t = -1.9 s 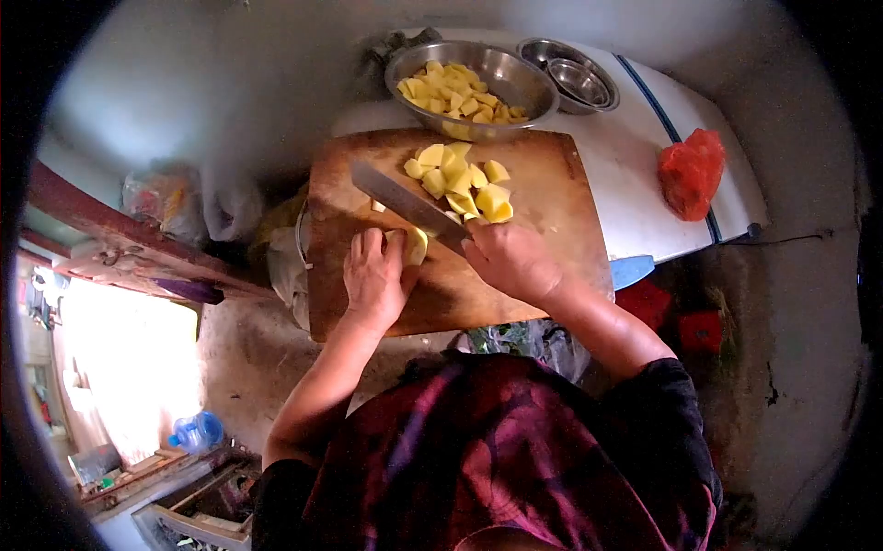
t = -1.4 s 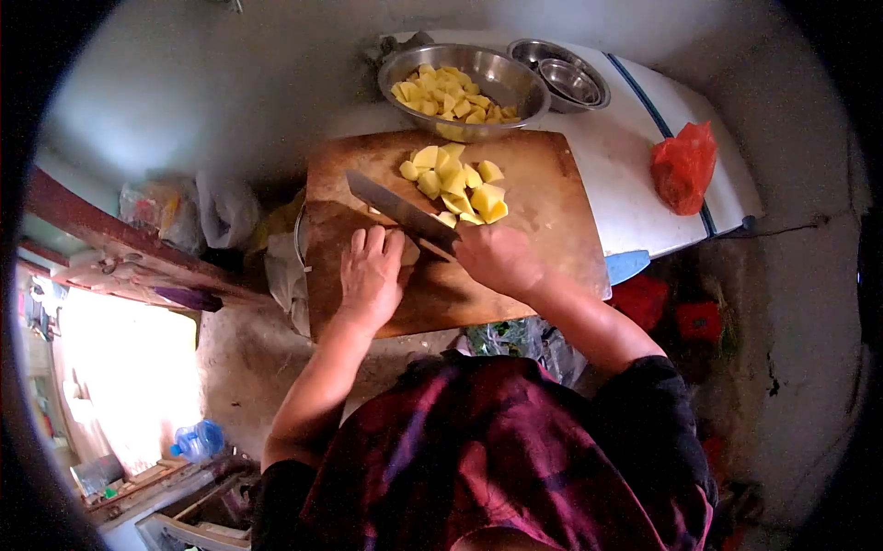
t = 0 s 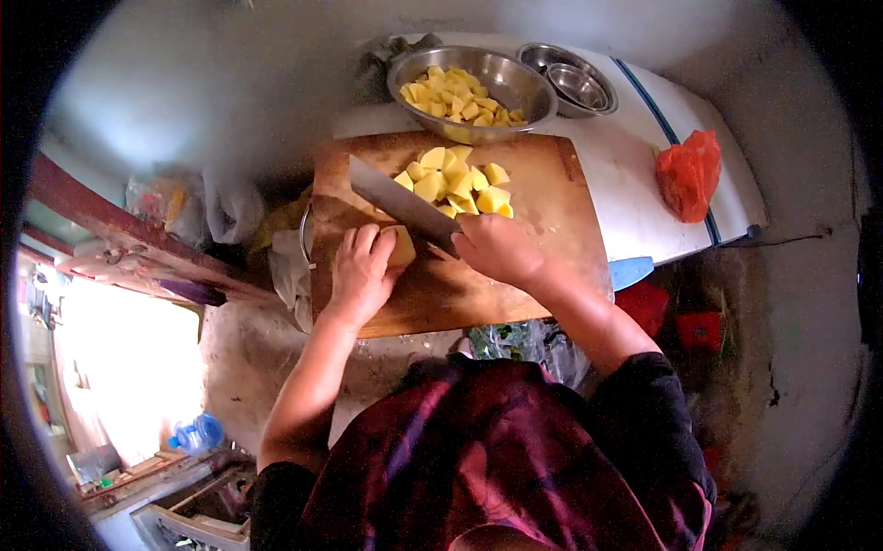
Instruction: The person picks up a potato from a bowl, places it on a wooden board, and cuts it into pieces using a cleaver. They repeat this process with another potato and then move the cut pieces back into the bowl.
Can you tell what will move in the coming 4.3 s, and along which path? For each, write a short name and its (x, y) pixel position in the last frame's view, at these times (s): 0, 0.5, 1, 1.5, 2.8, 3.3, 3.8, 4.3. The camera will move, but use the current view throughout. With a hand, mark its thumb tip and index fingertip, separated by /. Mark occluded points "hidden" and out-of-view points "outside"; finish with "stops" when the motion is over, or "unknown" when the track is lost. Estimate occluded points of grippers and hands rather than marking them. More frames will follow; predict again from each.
steel cleaver with dark handle: (404, 205) (382, 208) (401, 206) (396, 203) (397, 211) (362, 220) (384, 206) (383, 203)
left hand: (390, 267)/(391, 233) (370, 267)/(385, 234) (403, 259)/(392, 224) (376, 267)/(386, 231) (392, 265)/(387, 237) (378, 267)/(379, 239) (388, 261)/(383, 234) (380, 264)/(382, 237)
right hand: (456, 235)/(467, 234) (431, 236)/(442, 230) (459, 242)/(474, 241) (456, 237)/(461, 236) (439, 246)/(453, 250) (429, 250)/(437, 247) (439, 244)/(457, 245) (432, 236)/(448, 236)

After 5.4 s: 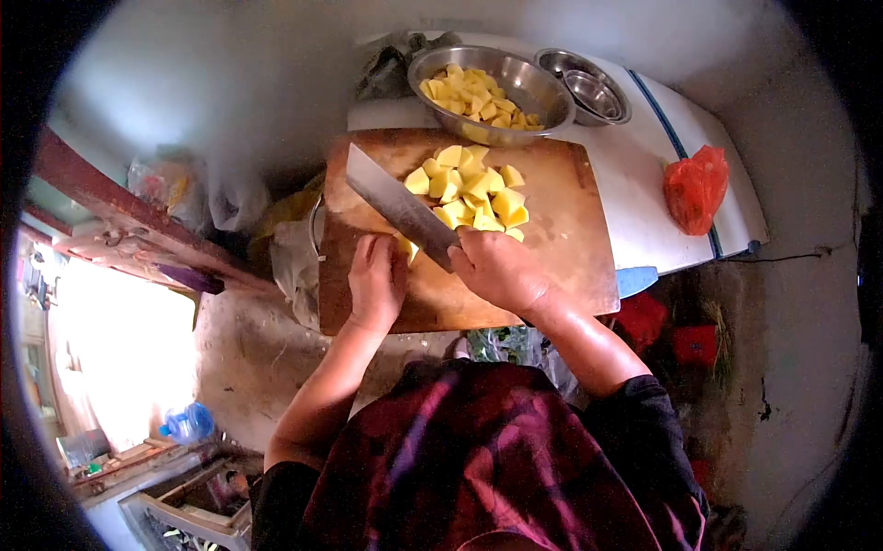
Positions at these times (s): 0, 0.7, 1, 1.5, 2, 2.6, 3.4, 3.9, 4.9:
steel cleaver with dark handle: (403, 208) (410, 213) (422, 212) (383, 213) (389, 204) (399, 203) (438, 182) (454, 162) (521, 243)
left hand: (401, 256)/(395, 241) (405, 259)/(400, 238) (388, 256)/(395, 231) (387, 254)/(395, 226) (389, 252)/(390, 231) (389, 252)/(390, 231) (397, 223)/(388, 214) (384, 160)/(438, 163) (517, 245)/(488, 186)
right hand: (453, 252)/(469, 251) (458, 253)/(468, 261) (474, 246)/(482, 249) (453, 249)/(463, 247) (448, 244)/(462, 243) (447, 242)/(462, 242) (479, 220)/(479, 236) (489, 195)/(485, 203) (536, 281)/(533, 293)

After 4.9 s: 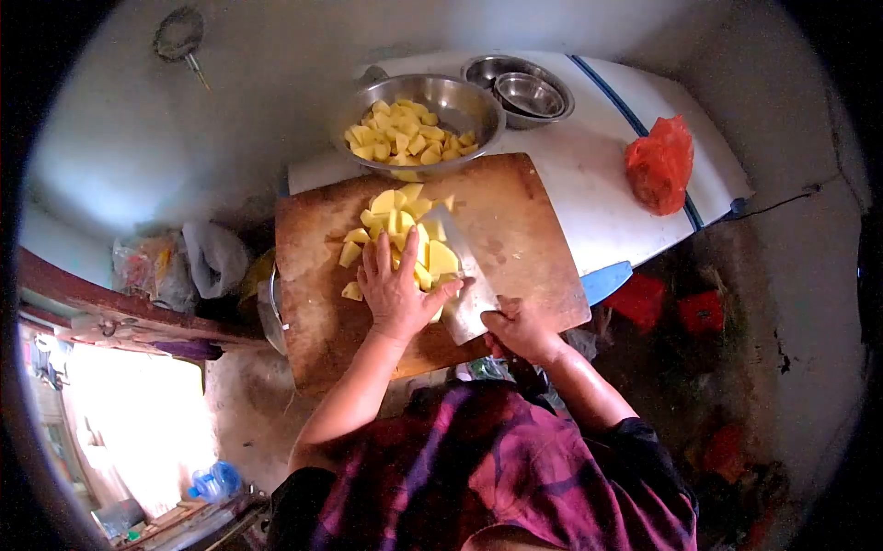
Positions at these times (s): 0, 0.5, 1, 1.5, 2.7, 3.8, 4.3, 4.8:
steel cleaver with dark handle: (462, 280) (442, 300) (483, 137) (528, 241) (482, 156) (484, 264) (393, 288) (563, 177)
pile of yellow potato chunks: (406, 245) (392, 241) (413, 101) (394, 216) (439, 97) (387, 273) (359, 261) hidden
left hand: (457, 283)/(414, 231) (430, 271)/(400, 237) (442, 106)/(419, 88) (391, 214)/(366, 187) (478, 98)/(439, 68) (400, 301)/(344, 252) (388, 265)/(355, 238) (390, 122)/(346, 116)
right hand: (483, 315)/(485, 326) (465, 324)/(471, 342) (503, 166)/(506, 182) (556, 275)/(553, 282) (500, 182)/(505, 201) (515, 301)/(511, 307) (411, 320)/(417, 339) (584, 236)/(576, 240)

